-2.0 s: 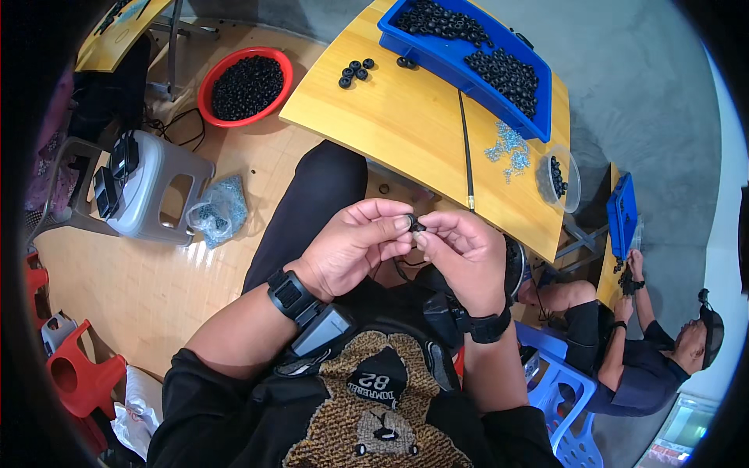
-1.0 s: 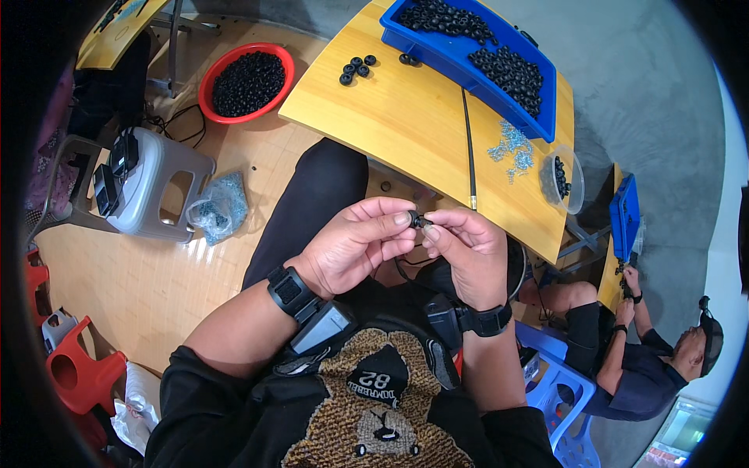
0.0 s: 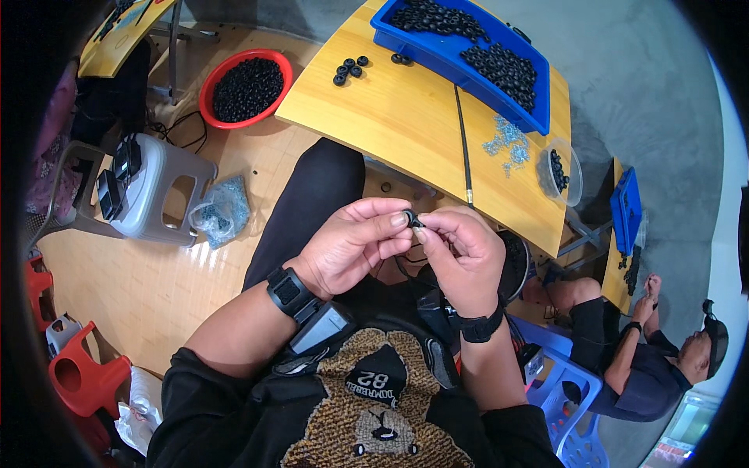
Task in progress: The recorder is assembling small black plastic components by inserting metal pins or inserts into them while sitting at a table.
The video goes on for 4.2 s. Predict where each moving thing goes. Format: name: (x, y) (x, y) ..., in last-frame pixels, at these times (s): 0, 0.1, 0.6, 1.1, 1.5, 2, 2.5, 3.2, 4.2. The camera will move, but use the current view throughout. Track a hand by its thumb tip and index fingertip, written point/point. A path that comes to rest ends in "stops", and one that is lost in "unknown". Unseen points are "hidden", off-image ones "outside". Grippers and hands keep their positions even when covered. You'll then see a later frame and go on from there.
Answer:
black plastic component: (412, 219) (411, 221) (414, 225) (414, 241) (406, 254) (399, 250) (399, 246) (387, 243) (373, 223)
left hand: (392, 218)/(405, 205) (392, 219)/(405, 206) (399, 231)/(411, 209) (399, 238)/(395, 209) (403, 259)/(404, 224) (395, 255)/(398, 219) (388, 250)/(401, 218) (371, 236)/(389, 211) (366, 226)/(371, 194)
right hand: (421, 233)/(423, 222) (422, 236)/(425, 224) (420, 247)/(425, 234) (416, 266)/(399, 230) (407, 276)/(393, 250) (400, 274)/(393, 243) (399, 268)/(379, 232) (392, 267)/(380, 241) (371, 241)/(372, 218)

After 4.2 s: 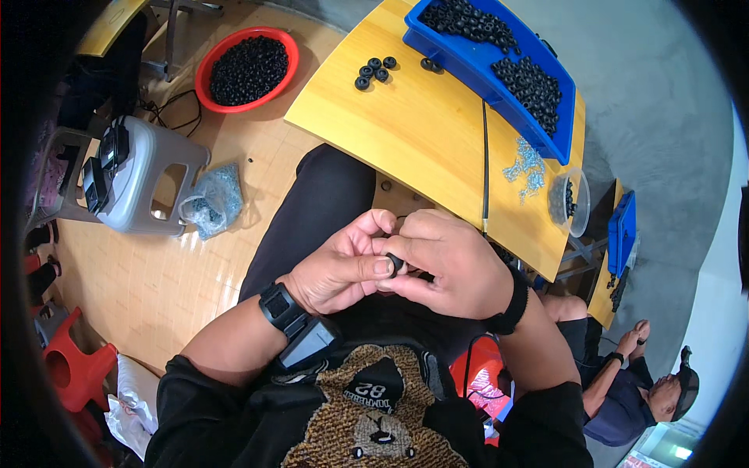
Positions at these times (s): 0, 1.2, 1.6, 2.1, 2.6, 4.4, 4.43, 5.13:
black plastic component: (394, 264) (410, 328) (408, 322) (472, 248) (572, 189) hidden hidden hidden
black plastic round housing: (437, 67) (437, 67) (437, 67) (437, 67) (437, 67) (441, 126) (442, 127) (433, 114)
left hand: (387, 268)/(393, 228) (402, 320)/(418, 289) (401, 316)/(407, 287) (385, 272)/(391, 259) (401, 199)/(404, 193) (407, 127)/(415, 111) (414, 130)/(422, 117) (410, 125)/(429, 126)
right hand: (391, 284)/(395, 261) (406, 355)/(401, 332) (394, 346)/(391, 322) (456, 263)/(461, 253) (567, 201)/(571, 192) (437, 132)/(432, 115) (436, 137)/(430, 117) (504, 78)/(487, 69)

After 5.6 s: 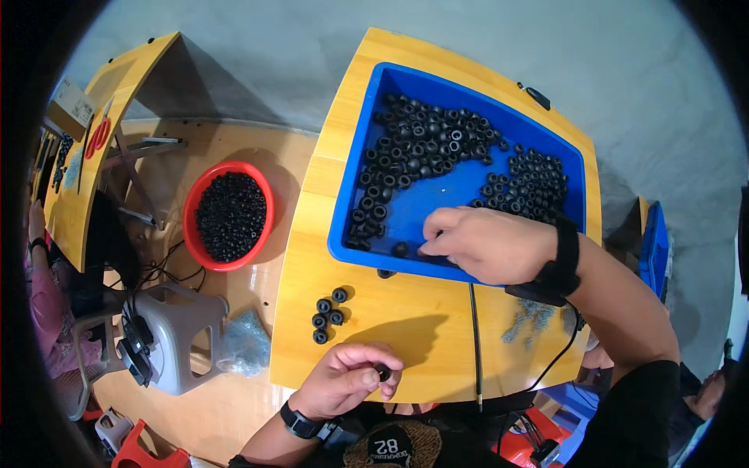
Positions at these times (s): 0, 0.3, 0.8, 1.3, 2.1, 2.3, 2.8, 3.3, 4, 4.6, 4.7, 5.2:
black plastic round housing: (382, 372) (384, 371) (386, 370) (381, 364) (370, 339) (372, 336) (372, 333) (377, 339) (384, 356) (422, 418) (427, 427) (422, 444)
small metal spring: hidden hidden hidden hidden hidden hidden hidden (508, 338) (506, 337) (461, 429) (446, 440) (443, 447)
left hand: (367, 379)/(394, 365) (368, 379)/(398, 367) (367, 379)/(395, 368) (356, 368)/(379, 349) (349, 338)/(370, 317) (353, 337)/(373, 316) (354, 334)/(373, 313) (358, 338)/(376, 316) (365, 361)/(378, 339) (399, 410)/(419, 397) (407, 421)/(426, 405) (409, 441)/(419, 421)
right hand: (457, 256)/(425, 254) (421, 249)/(410, 245) (489, 257)/(478, 250) (528, 345)/(532, 329) (515, 350)/(515, 348) (500, 353)/(502, 347) (510, 371)/(510, 364) (514, 345)/(513, 343) (512, 342)/(512, 340) (471, 432)/(472, 427) (459, 441)/(459, 439) (456, 448)/(451, 447)

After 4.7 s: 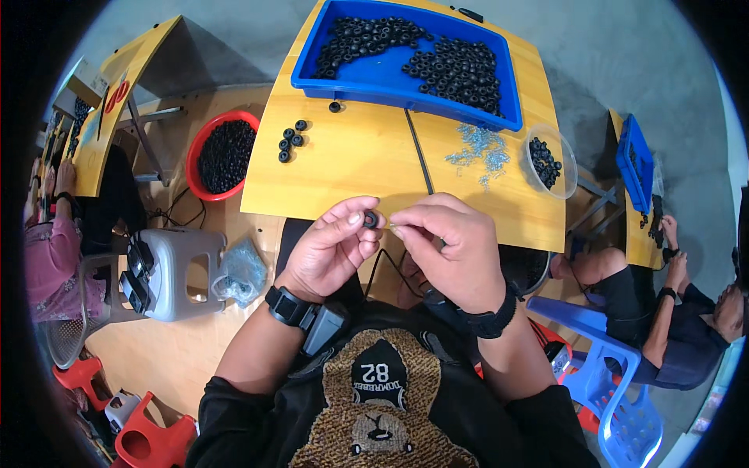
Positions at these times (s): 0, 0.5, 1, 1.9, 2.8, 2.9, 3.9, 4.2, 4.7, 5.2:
black plastic round housing: (370, 219) (368, 235) (371, 243) (372, 245) (362, 239) (363, 240) (360, 243) (366, 249) (370, 263) hidden
small metal spring: (389, 226) (386, 235) (384, 238) (383, 245) (375, 248) (375, 248) (373, 248) (369, 253) hidden hidden
left hand: (351, 217)/(371, 204) (356, 245)/(364, 220) (374, 262)/(374, 231) (370, 258)/(375, 234) (346, 240)/(366, 227) (346, 240)/(366, 228) (348, 245)/(362, 220) (350, 252)/(364, 233) (357, 272)/(367, 248) (349, 258)/(360, 241)
right hand: (405, 233)/(400, 221) (402, 240)/(393, 231) (402, 242)/(391, 230) (404, 249)/(390, 239) (397, 253)/(382, 245) (398, 253)/(382, 246) (392, 254)/(383, 242) (388, 259)/(377, 248) (387, 274)/(378, 266) (362, 275)/(350, 256)

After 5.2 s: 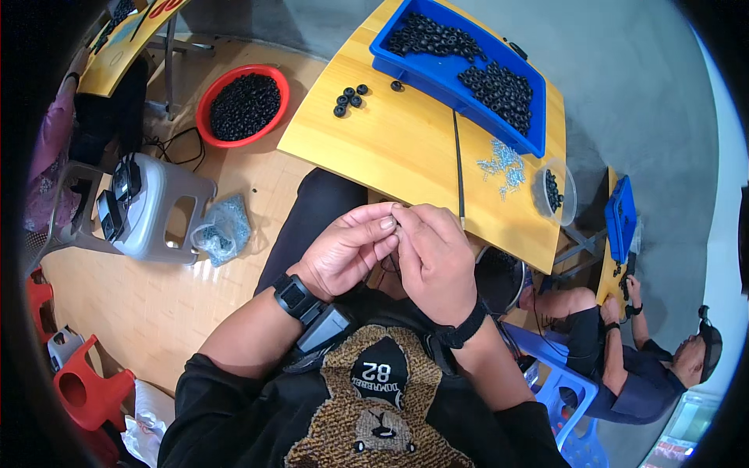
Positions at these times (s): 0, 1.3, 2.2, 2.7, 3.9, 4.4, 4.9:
black plastic round housing: hidden (388, 144) (397, 149) (400, 141) (400, 147) stops
left hand: (384, 222)/(397, 209) (368, 143)/(387, 135) (382, 148)/(398, 144) (385, 139)/(402, 138) (388, 145)/(402, 148) stops
right hand: (404, 237)/(400, 214) (443, 71)/(438, 70) (413, 69)/(405, 69) (408, 74)/(397, 71) (432, 57)/(433, 57) (400, 78)/(395, 74) (395, 83)/(390, 80)

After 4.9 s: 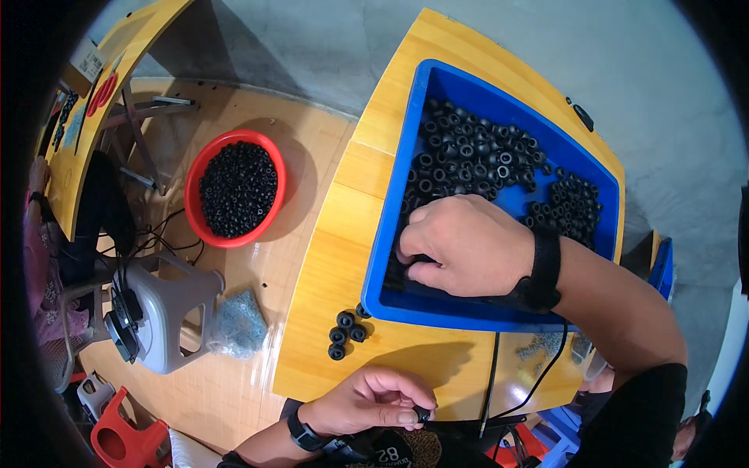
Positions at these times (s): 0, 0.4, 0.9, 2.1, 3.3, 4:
small black plastic insert: hidden hidden (491, 240) (480, 230) hidden (482, 245)
right hand: (419, 270)/(411, 256) (432, 278)/(416, 261) (465, 280)/(453, 265) (470, 252)/(468, 254) (415, 281)/(412, 269) (484, 265)/(463, 263)

